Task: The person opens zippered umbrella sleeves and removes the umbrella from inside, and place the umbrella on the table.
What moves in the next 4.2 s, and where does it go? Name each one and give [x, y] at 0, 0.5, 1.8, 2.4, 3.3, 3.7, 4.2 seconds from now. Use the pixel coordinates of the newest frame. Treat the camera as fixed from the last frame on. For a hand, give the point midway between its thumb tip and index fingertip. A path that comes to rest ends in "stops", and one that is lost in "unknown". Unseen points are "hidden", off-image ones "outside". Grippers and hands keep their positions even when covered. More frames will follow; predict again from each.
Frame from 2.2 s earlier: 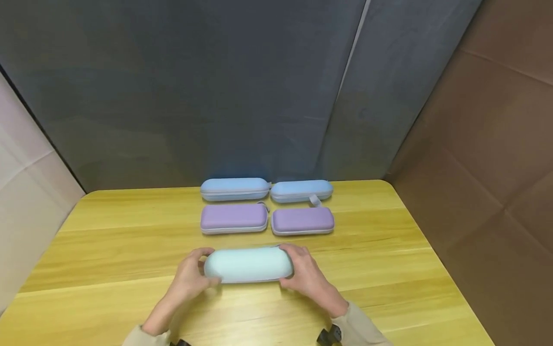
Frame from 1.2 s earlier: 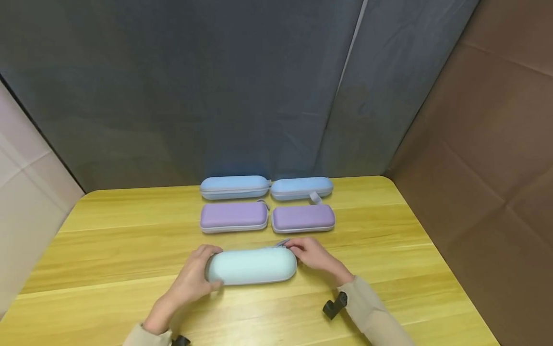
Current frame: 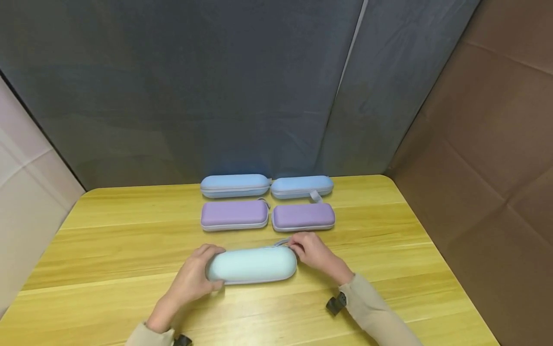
mint green zippered umbrella case: [253, 265] [253, 266] [247, 273] [241, 280] [237, 285] [240, 286] [245, 284]
left hand: [213, 265] [212, 266] [212, 293] [222, 303] [221, 249] [226, 252] [223, 255]
right hand: [278, 245] [285, 252] [268, 268] [251, 276] [247, 276] [249, 275] [256, 277]

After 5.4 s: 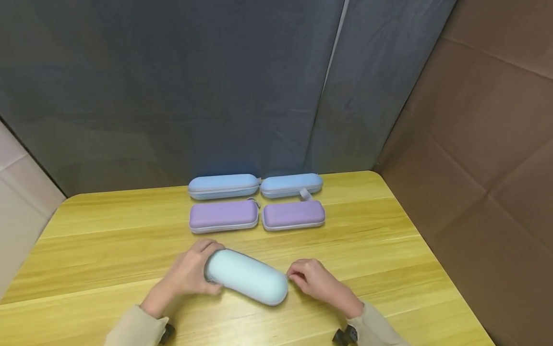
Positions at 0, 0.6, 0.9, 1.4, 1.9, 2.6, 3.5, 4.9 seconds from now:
mint green zippered umbrella case: [246, 277] [249, 267] [247, 265] [245, 265] [245, 265] [243, 268] [246, 272] [254, 279]
left hand: [213, 266] [214, 265] [211, 266] [207, 268] [208, 268] [202, 269] [207, 251] [234, 238]
right hand: [276, 275] [279, 281] [276, 277] [268, 278] [238, 287] [257, 257] [263, 280] [257, 294]

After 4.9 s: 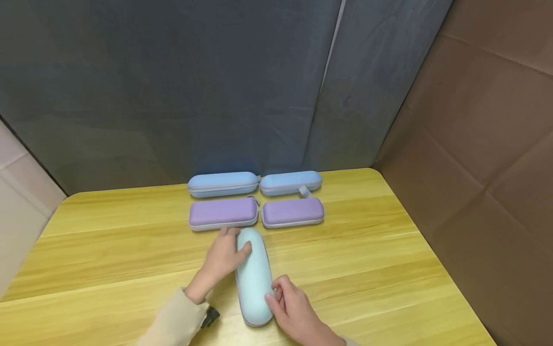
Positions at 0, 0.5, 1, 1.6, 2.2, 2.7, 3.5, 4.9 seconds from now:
mint green zippered umbrella case: [254, 276] [254, 276] [251, 278] [244, 278] [240, 279] [240, 279] [240, 279] [211, 284]
mint green folded umbrella: hidden hidden hidden [256, 278] [254, 278] [254, 277] [257, 276] [289, 264]
left hand: [234, 235] [240, 248] [236, 250] [226, 250] [216, 250] [217, 251] [217, 251] [179, 259]
right hand: [257, 291] [262, 276] [259, 273] [242, 261] [237, 256] [237, 253] [240, 251] [276, 239]

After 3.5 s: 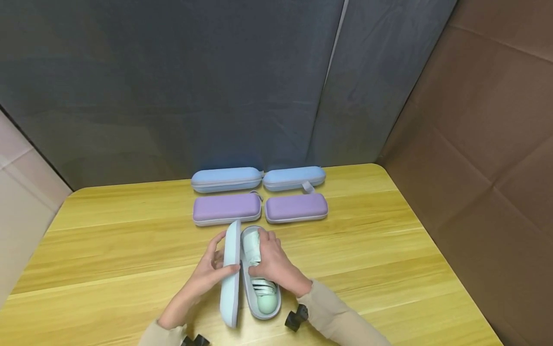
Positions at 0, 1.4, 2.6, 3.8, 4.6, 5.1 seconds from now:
mint green zippered umbrella case: [244, 274] [215, 279] [71, 300] [59, 298] [49, 301] [42, 303]
mint green folded umbrella: [260, 271] [293, 260] [385, 251] [399, 252] stops
left hand: [221, 246] [183, 254] [56, 267] [48, 282] unknown
right hand: [244, 247] [279, 235] [372, 231] [382, 233] [371, 220] [345, 215]

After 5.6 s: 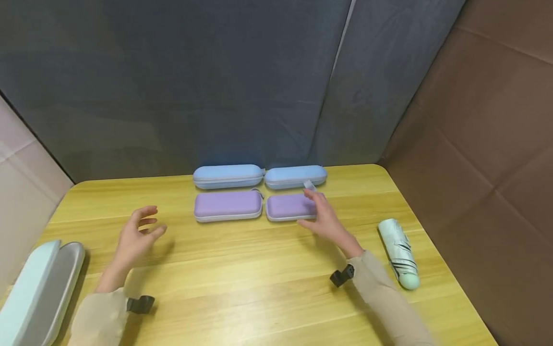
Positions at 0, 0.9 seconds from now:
left hand: [150, 215] [190, 201]
right hand: [289, 206] [239, 196]

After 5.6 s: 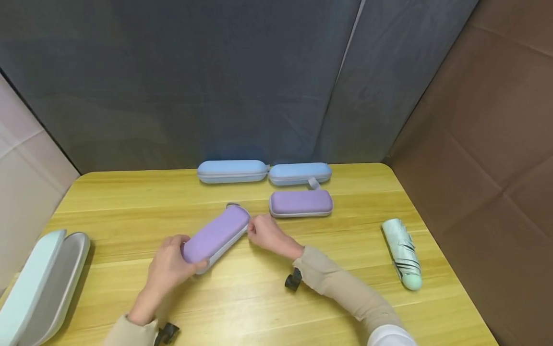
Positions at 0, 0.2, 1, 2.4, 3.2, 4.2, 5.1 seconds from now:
purple zippered umbrella case: [216, 238] [217, 239] [216, 242] [216, 246] [215, 251] [220, 246] [221, 247]
left hand: [188, 250] [189, 252] [201, 261] [195, 220] [186, 238] [186, 249] [186, 252]
right hand: [241, 232] [236, 234] [226, 252] [231, 245] [243, 245] [253, 255] [212, 273]

